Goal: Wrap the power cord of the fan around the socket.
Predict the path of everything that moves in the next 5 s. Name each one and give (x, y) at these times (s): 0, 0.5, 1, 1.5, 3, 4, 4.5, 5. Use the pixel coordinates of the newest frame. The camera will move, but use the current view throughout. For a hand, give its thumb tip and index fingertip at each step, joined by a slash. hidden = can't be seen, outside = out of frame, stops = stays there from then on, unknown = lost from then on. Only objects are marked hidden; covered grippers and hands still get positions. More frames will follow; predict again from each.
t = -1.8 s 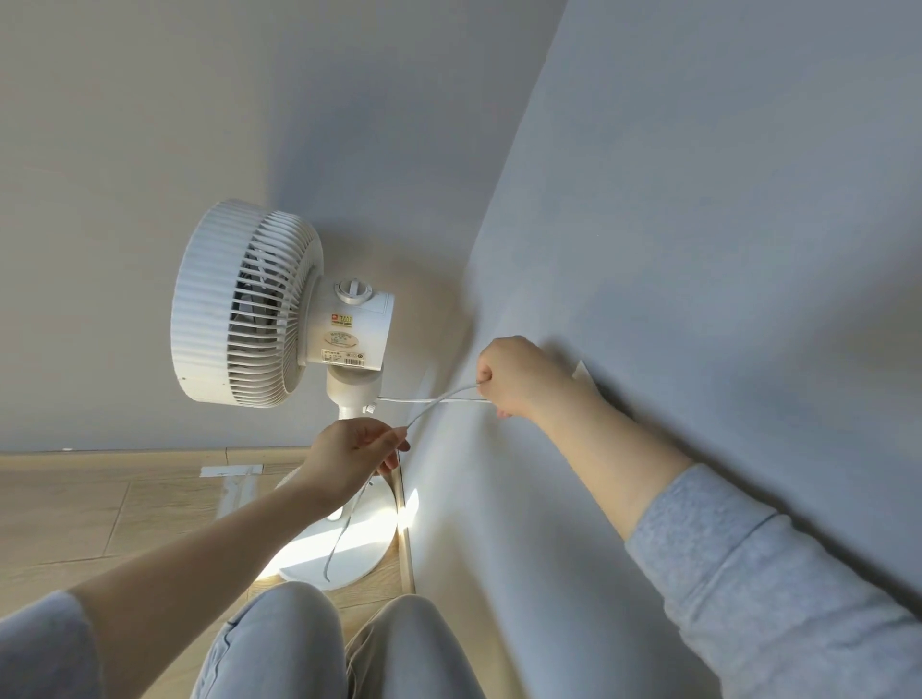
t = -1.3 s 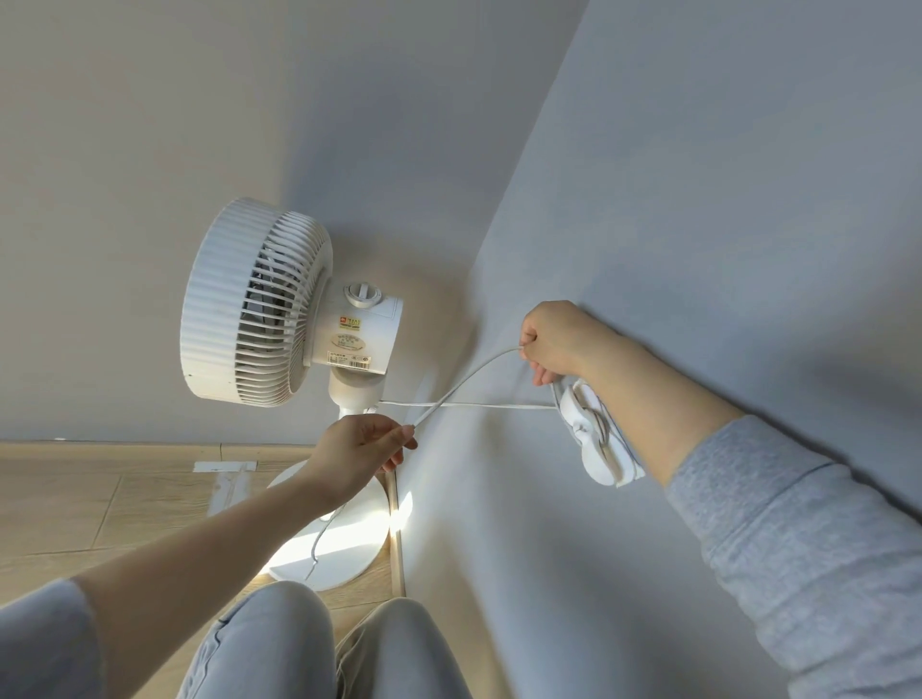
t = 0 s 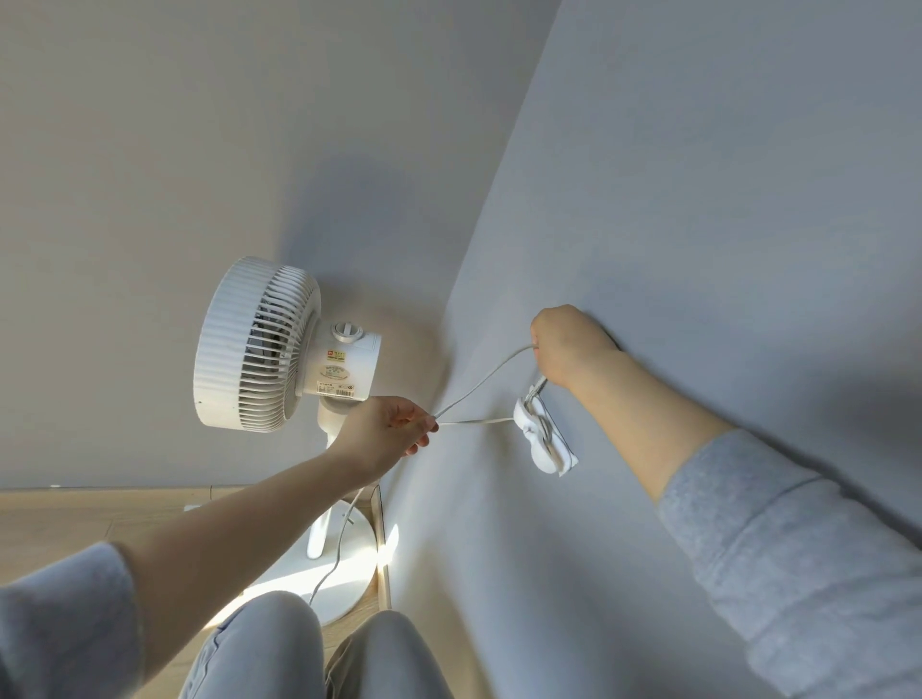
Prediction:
white fan power cord with plug: (493, 372) (502, 395) (496, 468) (499, 492) (447, 464) (432, 437) (451, 388) (469, 375)
left hand: (430, 414)/(433, 428) (427, 424)/(432, 434) (423, 461)/(422, 465) (428, 475)/(426, 478) (397, 472)/(393, 475) (400, 468)/(397, 489) (381, 453)/(388, 469) (402, 435)/(411, 448)
right hand: (557, 347)/(542, 349) (593, 375)/(587, 378) (590, 480)/(569, 471) (556, 511)/(557, 493) (470, 480)/(466, 445) (473, 421)/(460, 424) (503, 381)/(493, 383) (528, 361)/(518, 378)

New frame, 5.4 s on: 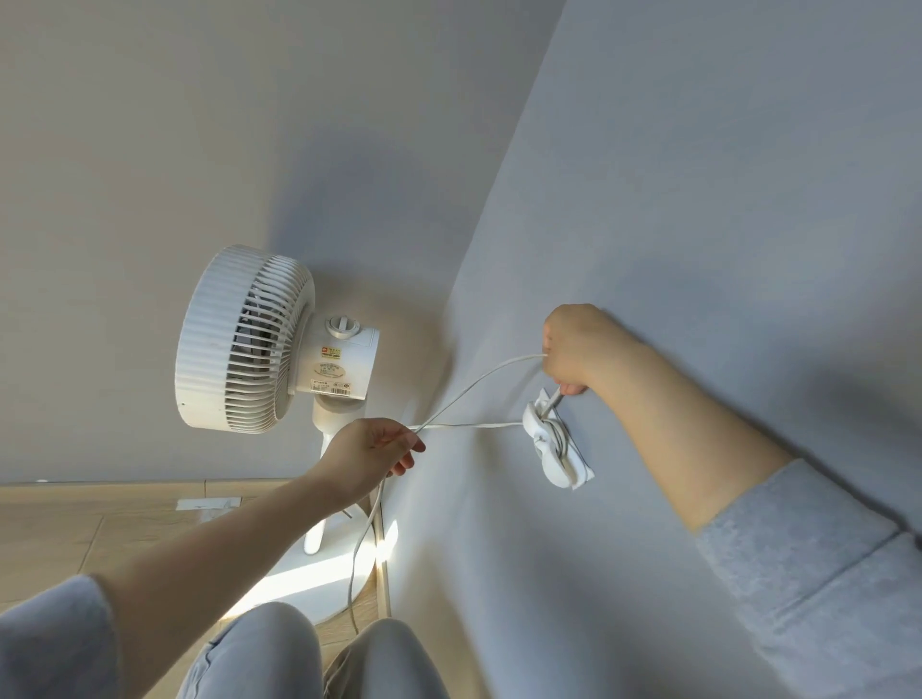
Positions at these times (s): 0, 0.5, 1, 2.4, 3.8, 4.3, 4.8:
white fan power cord with plug: (490, 372) (501, 417) (503, 461) (474, 472) (437, 426) (450, 382) (470, 380)
left hand: (412, 432)/(420, 448) (417, 449)/(427, 468) (414, 471)/(425, 490) (405, 495)/(402, 503) (398, 480)/(380, 489) (385, 453)/(392, 467) (390, 448)/(398, 461)
right hand: (566, 364)/(550, 371) (595, 430)/(609, 451) (585, 502)/(568, 473) (493, 487)/(522, 434) (480, 411)/(475, 420) (516, 361)/(507, 374) (543, 362)/(534, 369)

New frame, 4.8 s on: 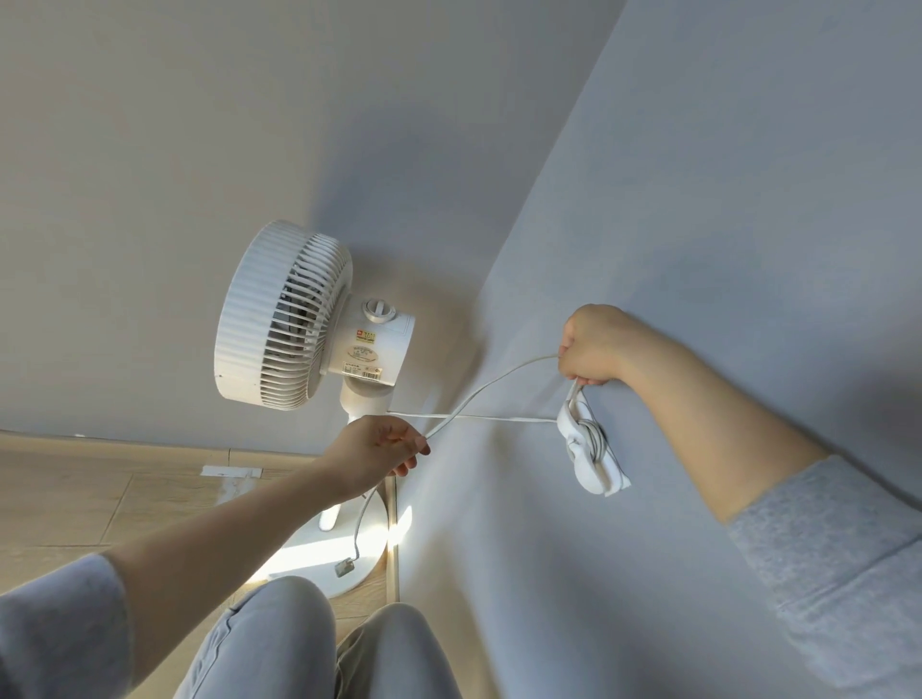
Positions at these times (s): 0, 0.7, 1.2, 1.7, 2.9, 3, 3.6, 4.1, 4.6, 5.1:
white fan power cord with plug: (504, 375) (514, 373) (506, 446) (519, 521) (494, 505) (490, 497) (484, 464) (460, 455) (464, 430) (486, 394)
left hand: (418, 437)/(425, 451) (416, 428)/(421, 446) (403, 447)/(408, 461) (418, 494)/(421, 507) (420, 511)/(418, 524) (418, 507)/(413, 517) (415, 469)/(413, 472) (419, 460)/(416, 464) (428, 463)/(421, 470) (415, 450)/(416, 469)
right hand: (582, 363)/(571, 369) (599, 362)/(581, 367) (595, 460)/(588, 456) (601, 513)/(593, 488) (530, 520)/(550, 493) (531, 510)/(548, 485) (514, 474)/(525, 460) (487, 453)/(478, 437) (509, 413)/(493, 421) (548, 374)/(534, 381)

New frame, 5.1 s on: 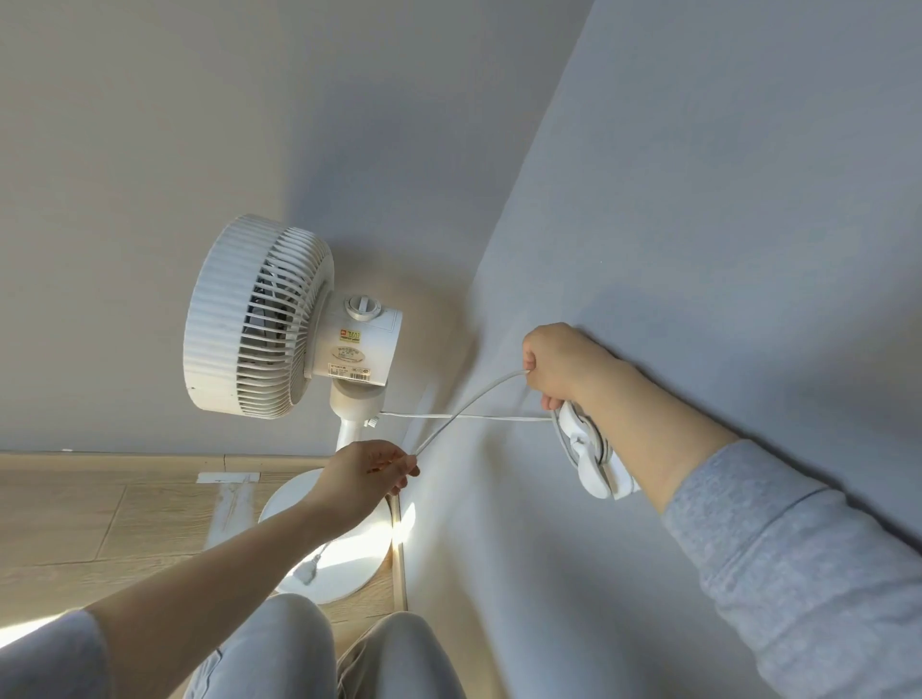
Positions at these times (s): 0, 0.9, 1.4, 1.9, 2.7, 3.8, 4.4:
white fan power cord with plug: (483, 392) (503, 371) (523, 395) (522, 510) (519, 560) (456, 478) (475, 385)
left hand: (410, 456)/(412, 476) (413, 428)/(421, 436) (418, 441)/(422, 448) (421, 506)/(421, 506) (444, 563)/(447, 578) (423, 479)/(422, 482) (397, 478)/(406, 501)
right hand: (549, 368)/(533, 375) (585, 342)/(564, 333) (620, 366)/(599, 364) (645, 503)/(603, 479) (581, 584)/(579, 522) (505, 477)/(487, 473) (533, 383)/(527, 391)

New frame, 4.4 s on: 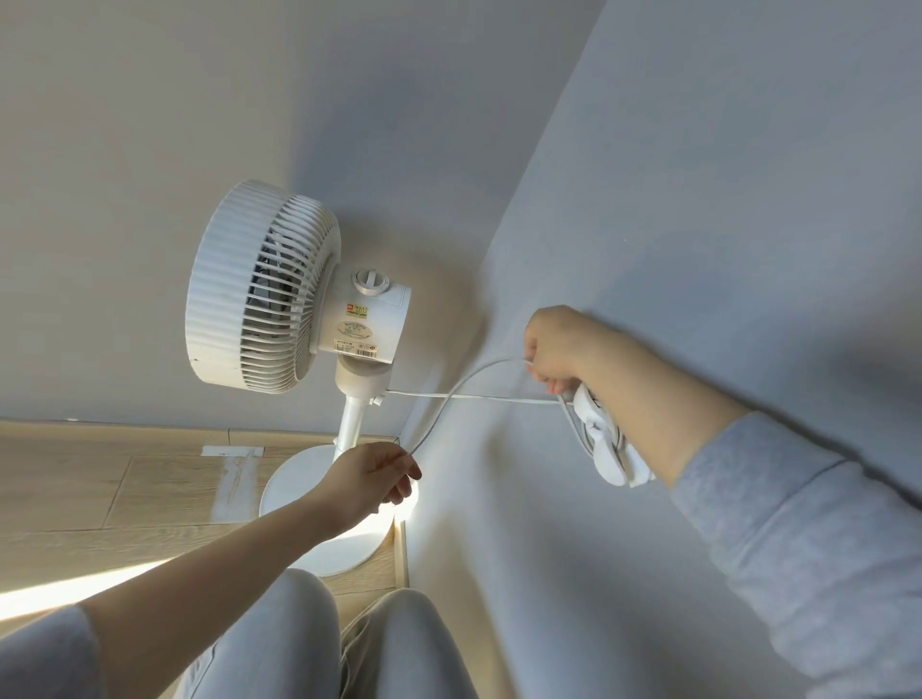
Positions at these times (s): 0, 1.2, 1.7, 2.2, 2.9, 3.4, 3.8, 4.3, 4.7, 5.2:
white fan power cord with plug: (487, 366) (558, 415) (565, 524) (564, 574) (525, 512) (491, 447) (482, 406) (575, 412) (587, 395) (595, 381)
left hand: (404, 458)/(414, 482) (432, 453)/(450, 467) (445, 530)/(454, 536) (484, 588)/(486, 606) (458, 558)/(456, 567) (427, 461)/(427, 466) (427, 432)/(420, 436) (397, 438)/(403, 436) (387, 434)/(399, 433) (412, 422)/(423, 422)
right hand: (547, 365)/(540, 374) (668, 378)/(642, 379) (677, 471)/(647, 472) (653, 556)/(645, 570) (565, 508)/(573, 515) (532, 465)/(544, 480) (535, 400)/(525, 410) (566, 356)/(560, 375) (583, 319)/(579, 324) (623, 305)/(635, 306)

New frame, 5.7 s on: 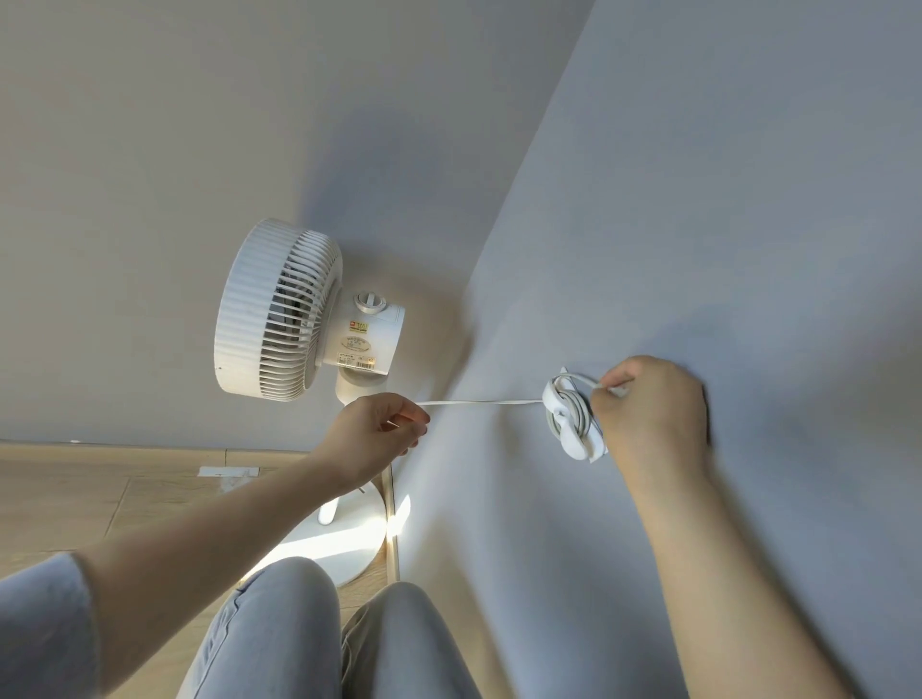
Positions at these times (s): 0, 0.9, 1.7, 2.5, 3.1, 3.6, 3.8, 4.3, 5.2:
white fan power cord with plug: (571, 386) (573, 397) (576, 408) (579, 412) (582, 416) (581, 418) stops
left hand: (416, 422)/(425, 423) (422, 424)/(431, 425) (534, 385)/(547, 390) (544, 388)/(557, 389) (553, 384)/(554, 386) (522, 398)/(535, 400) (519, 405)/(529, 407) (534, 414)/(533, 421) (518, 405)/(529, 409)
right hand: (614, 386)/(609, 381) (623, 377)/(611, 360) (602, 453)/(595, 422) (609, 449)/(601, 419) (620, 474)/(606, 437) (597, 486)/(597, 456) (592, 489)/(597, 464) (577, 485)/(578, 479) (548, 460)/(538, 455)

